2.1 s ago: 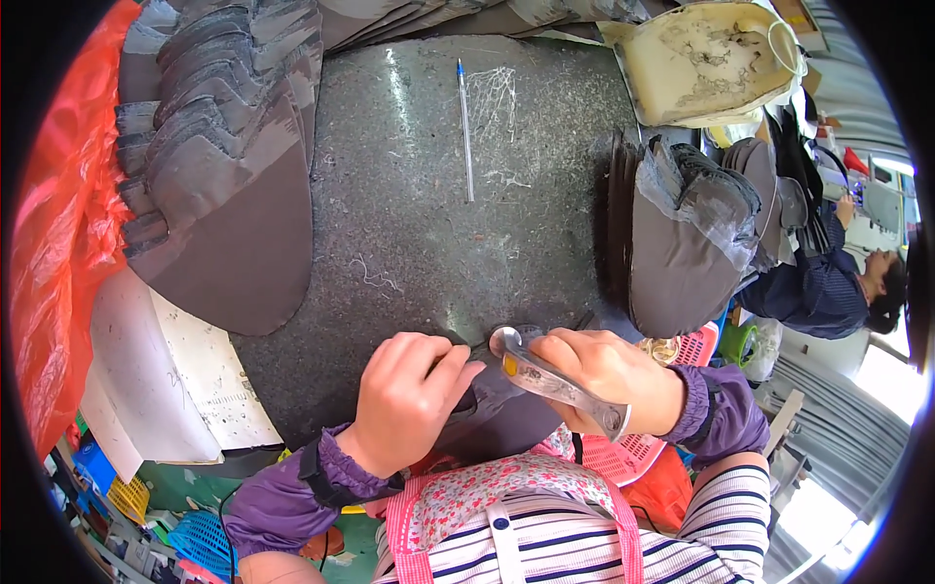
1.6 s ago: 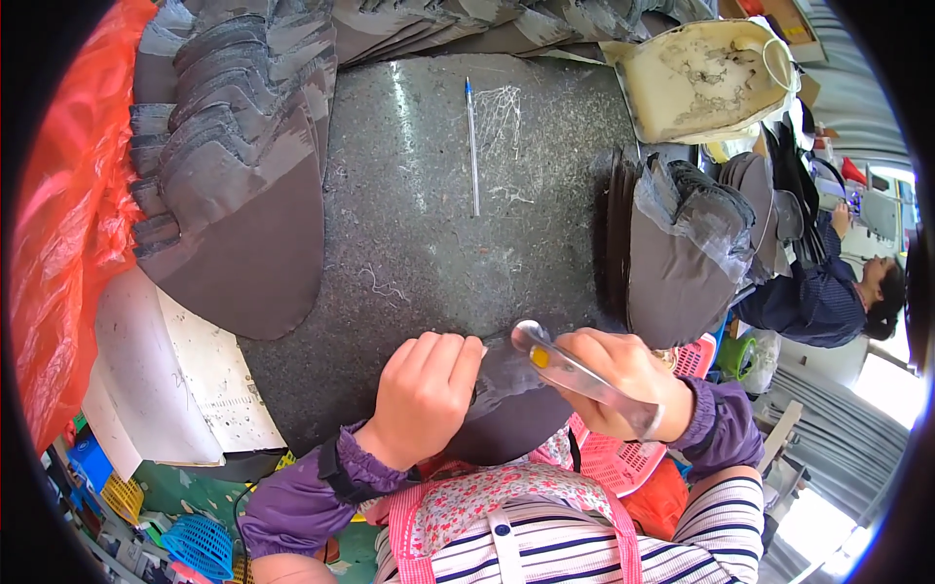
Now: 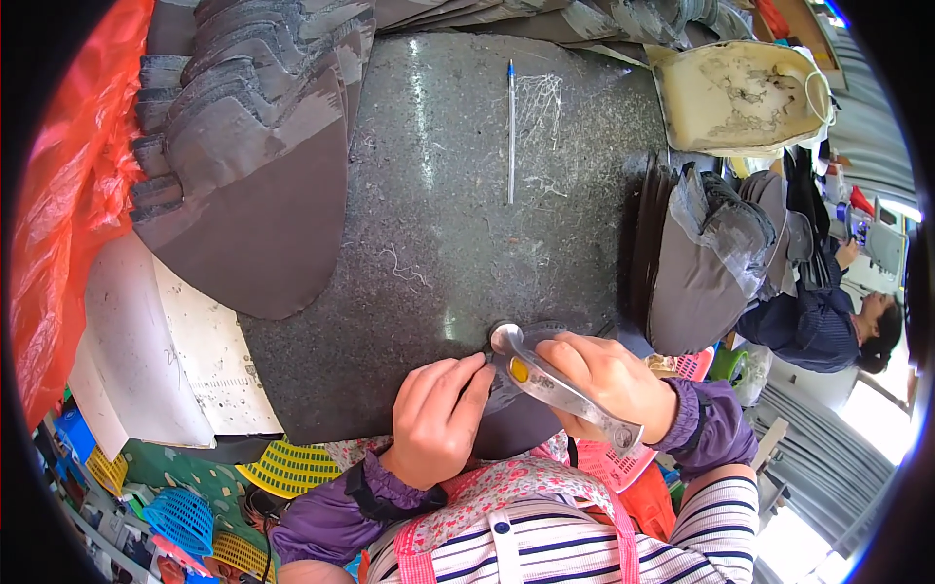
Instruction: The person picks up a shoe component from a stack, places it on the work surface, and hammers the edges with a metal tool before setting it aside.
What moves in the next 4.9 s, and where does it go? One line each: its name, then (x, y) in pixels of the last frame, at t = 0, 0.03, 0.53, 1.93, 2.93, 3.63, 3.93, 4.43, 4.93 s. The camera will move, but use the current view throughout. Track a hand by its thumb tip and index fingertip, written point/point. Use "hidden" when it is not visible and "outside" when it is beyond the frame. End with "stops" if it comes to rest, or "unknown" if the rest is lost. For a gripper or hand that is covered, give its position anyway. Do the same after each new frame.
metal hammer with wooden handle: (555, 390) (555, 389) (553, 394) (773, 383) (576, 399) (584, 390) (586, 391) (589, 385) (572, 393)
dark leather shoe upper: (514, 410) (514, 411) (526, 411) (699, 268) stops
dark leather shoe upper: (256, 204) (256, 204) (256, 204) (324, 254) (497, 408) (489, 410) (496, 410) (507, 413) (505, 413)
left hand: (480, 395)/(483, 367) (480, 399)/(483, 371) (486, 404)/(491, 371) (214, 247)/(232, 207) (501, 348)/(520, 334) (484, 348)/(514, 335) (495, 356)/(515, 336) (488, 371)/(511, 341) (488, 365)/(506, 343)
right hand: (558, 408)/(542, 360) (558, 408)/(542, 359) (561, 407)/(546, 365) (768, 323)/(775, 314) (564, 405)/(564, 371) (566, 403)/(560, 375) (562, 398)/(557, 376) (566, 395)/(562, 368) (567, 416)/(569, 371)

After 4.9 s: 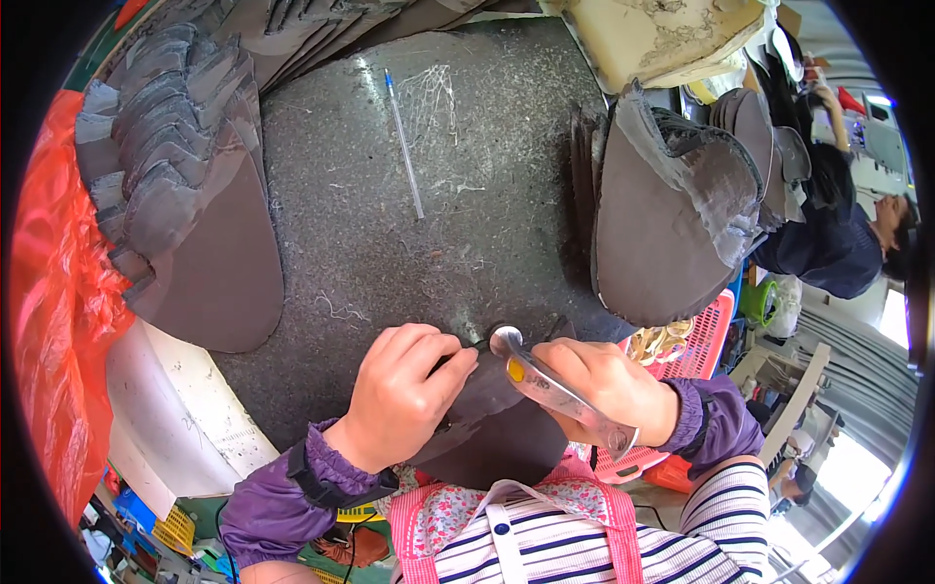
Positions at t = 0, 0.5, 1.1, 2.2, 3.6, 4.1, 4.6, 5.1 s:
metal hammer with wooden handle: (552, 390) (545, 392) (536, 396) (518, 406) (513, 411) (522, 405) (519, 399) (698, 184)
dark leather shoe upper: (494, 418) (490, 422) (486, 429) (485, 432) (490, 438) (507, 434) (487, 430) (666, 215)
dark leather shoe upper: (212, 254) (212, 254) (212, 254) (212, 254) (212, 254) (212, 254) (212, 254) (243, 259)
left hand: (458, 377)/(467, 353) (444, 391)/(452, 364) (435, 400)/(440, 374) (436, 404)/(433, 386) (449, 422)/(445, 406) (458, 429)/(456, 404) (198, 216)/(168, 184) (169, 230)/(159, 234)
right hand: (555, 413)/(540, 369) (554, 415)/(536, 371) (544, 417)/(522, 376) (525, 415)/(490, 378) (528, 429)/(487, 386) (535, 417)/(502, 380) (518, 392)/(522, 373) (704, 175)/(722, 160)

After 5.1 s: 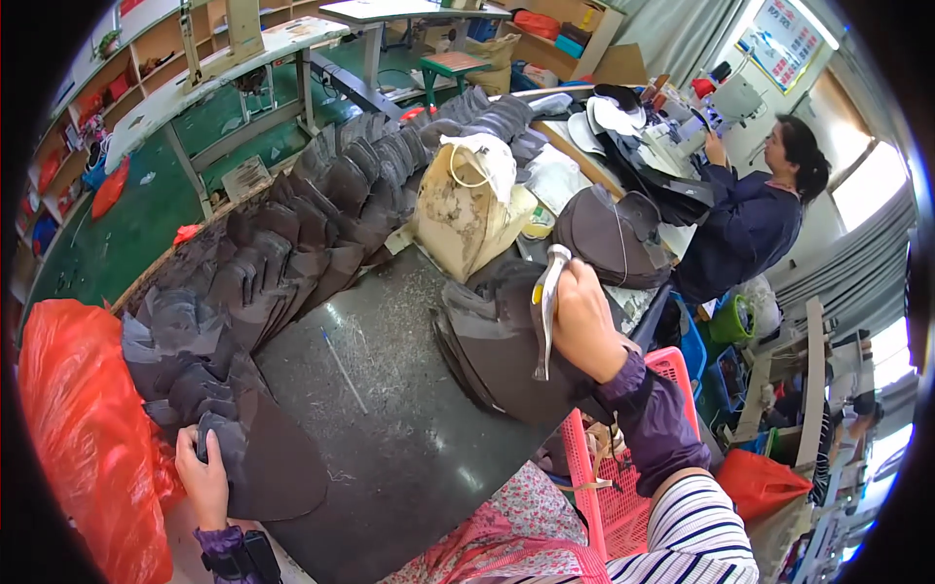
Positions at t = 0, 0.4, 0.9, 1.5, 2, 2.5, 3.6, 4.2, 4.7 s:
metal hammer with wooden handle: (546, 307) (569, 316) (549, 435) (505, 491) (502, 483) (500, 480) (499, 480) (494, 486) (488, 493)
dark leather shoe upper: (266, 453) (337, 496) (472, 514) (468, 518) (463, 518) (467, 519) (478, 518) stops
left hand: (208, 432)/(200, 434) (260, 497)/(254, 476) (431, 491)/(418, 474) (439, 480)/(438, 460) (429, 483)/(438, 469) (432, 494)/(437, 473) (437, 502)/(433, 483) (432, 509)/(426, 489) (430, 516)/(423, 493)
right hand: (548, 297)/(555, 278) (557, 307)/(560, 292) (510, 452)/(523, 431) (494, 506)/(484, 487) (486, 495)/(484, 477) (488, 492)/(471, 478) (505, 495)/(473, 470) (498, 493)/(466, 472) (501, 502)/(465, 479)

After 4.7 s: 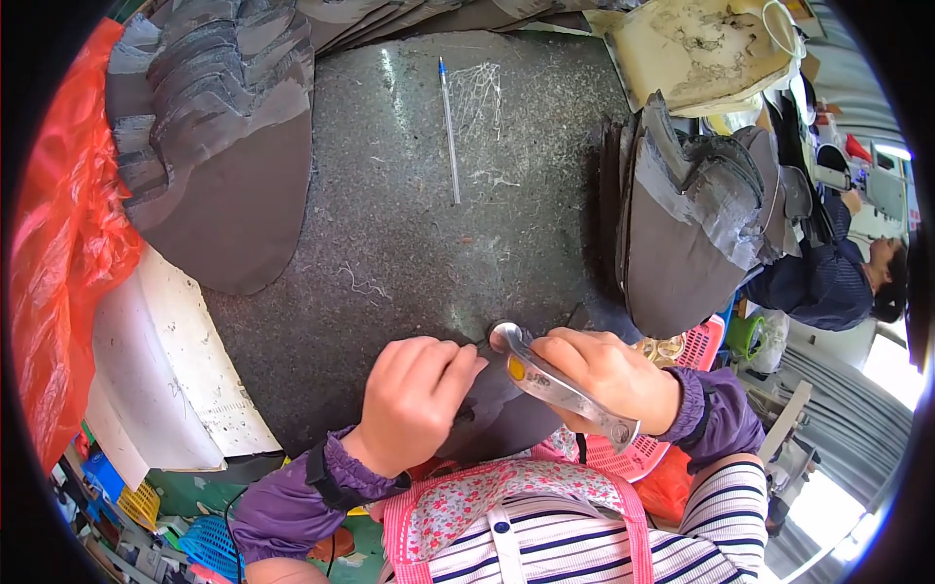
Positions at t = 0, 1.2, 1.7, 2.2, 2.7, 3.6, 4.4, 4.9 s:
metal hammer with wooden handle: (554, 387) (536, 397) (531, 405) (526, 409) (527, 405) (671, 343) (777, 553) (813, 555)
dark leather shoe upper: (504, 406) (494, 419) (495, 421) (494, 423) (505, 423) (566, 359) (677, 249) (677, 249)
dark leather shoe upper: (229, 193) (229, 193) (229, 193) (229, 193) (229, 193) (229, 193) (256, 220) (340, 328)
left hand: (460, 385)/(467, 350) (455, 397)/(459, 375) (452, 396)/(450, 378) (458, 409)/(458, 383) (472, 415)/(469, 396) (194, 133)/(163, 114) (178, 222)/(190, 167) (195, 283)/(214, 214)
right hand: (556, 402)/(539, 357) (543, 407)/(521, 371) (537, 412)/(515, 380) (534, 417)/(509, 382) (530, 412)/(511, 382) (629, 346)/(645, 319) unknown

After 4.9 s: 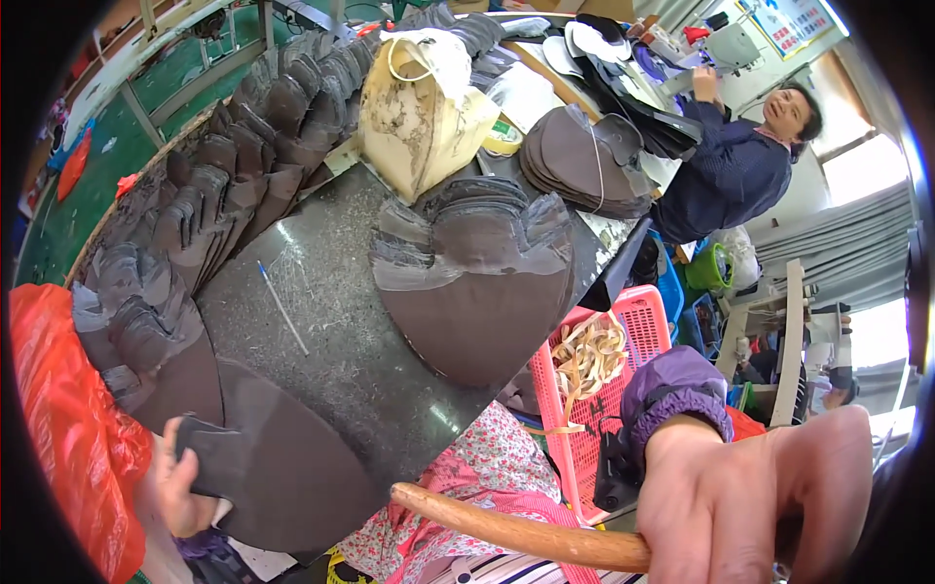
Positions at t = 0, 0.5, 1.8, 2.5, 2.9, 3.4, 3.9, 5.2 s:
metal hammer with wooden handle: (606, 550) (679, 470) (469, 454) (461, 445) (457, 445) (453, 449) (446, 452) (434, 464)
dark leather shoe upper: (278, 460) (421, 473) (422, 481) (415, 480) (421, 479) (421, 479) (420, 483) (417, 493)
left hand: (187, 456)/(182, 414) (393, 454)/(397, 433) (390, 444)/(394, 424) (389, 450)/(390, 433) (390, 454)/(389, 439) (384, 458)/(376, 436) (380, 474)/(377, 453) (386, 487)/(374, 472)

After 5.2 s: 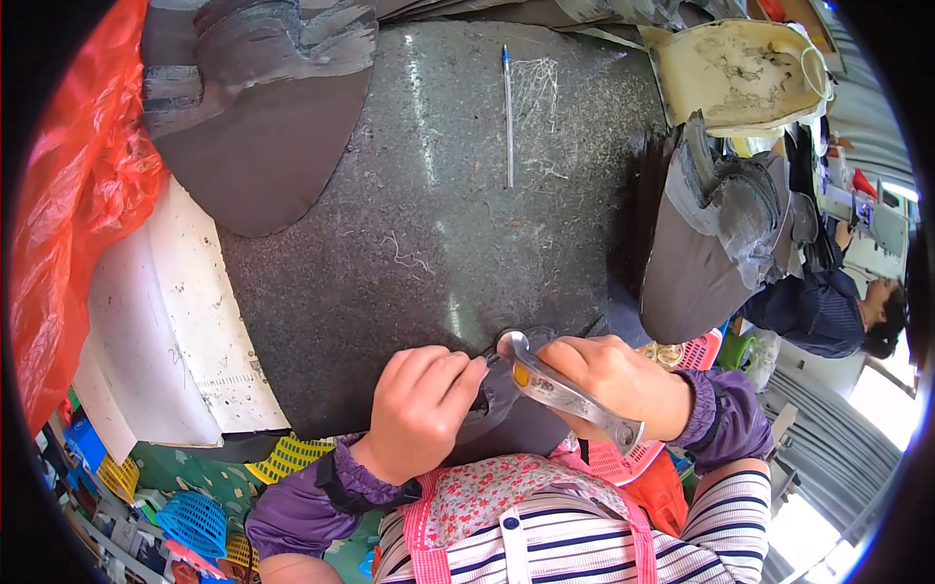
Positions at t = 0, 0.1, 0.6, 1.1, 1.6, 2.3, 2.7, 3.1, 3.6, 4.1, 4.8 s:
metal hammer with wooden handle: (558, 391) (560, 390) (552, 399) (545, 405) (548, 401) (534, 366) (737, 234) (748, 271) (659, 394) (577, 391) (587, 381)
dark leather shoe upper: (511, 412) (513, 412) (511, 416) (511, 420) (523, 417) (503, 406) (700, 251) (709, 258) stops
dark leather shoe upper: (260, 124) (260, 124) (260, 124) (260, 124) (260, 124) (260, 124) (269, 117) (300, 178) (518, 405) (511, 400) (508, 404)
left hand: (472, 385)/(476, 365) (476, 388)/(481, 369) (468, 391)/(474, 369) (471, 403)/(475, 383) (486, 414)/(484, 391) (325, 165)/(320, 119) (229, 58)/(199, 40) (231, 137)/(221, 94) (499, 374)/(510, 328) (506, 335)/(522, 321) (495, 347)/(519, 325)
right hand: (564, 415)/(552, 369) (564, 416)/(551, 369) (558, 416)/(543, 373) (549, 409)/(539, 380) (551, 406)/(530, 373) (536, 368)/(546, 344) (727, 234)/(747, 219) (744, 261)/(761, 242) (637, 388)/(650, 358) (555, 397)/(562, 369) (565, 387)/(562, 363)

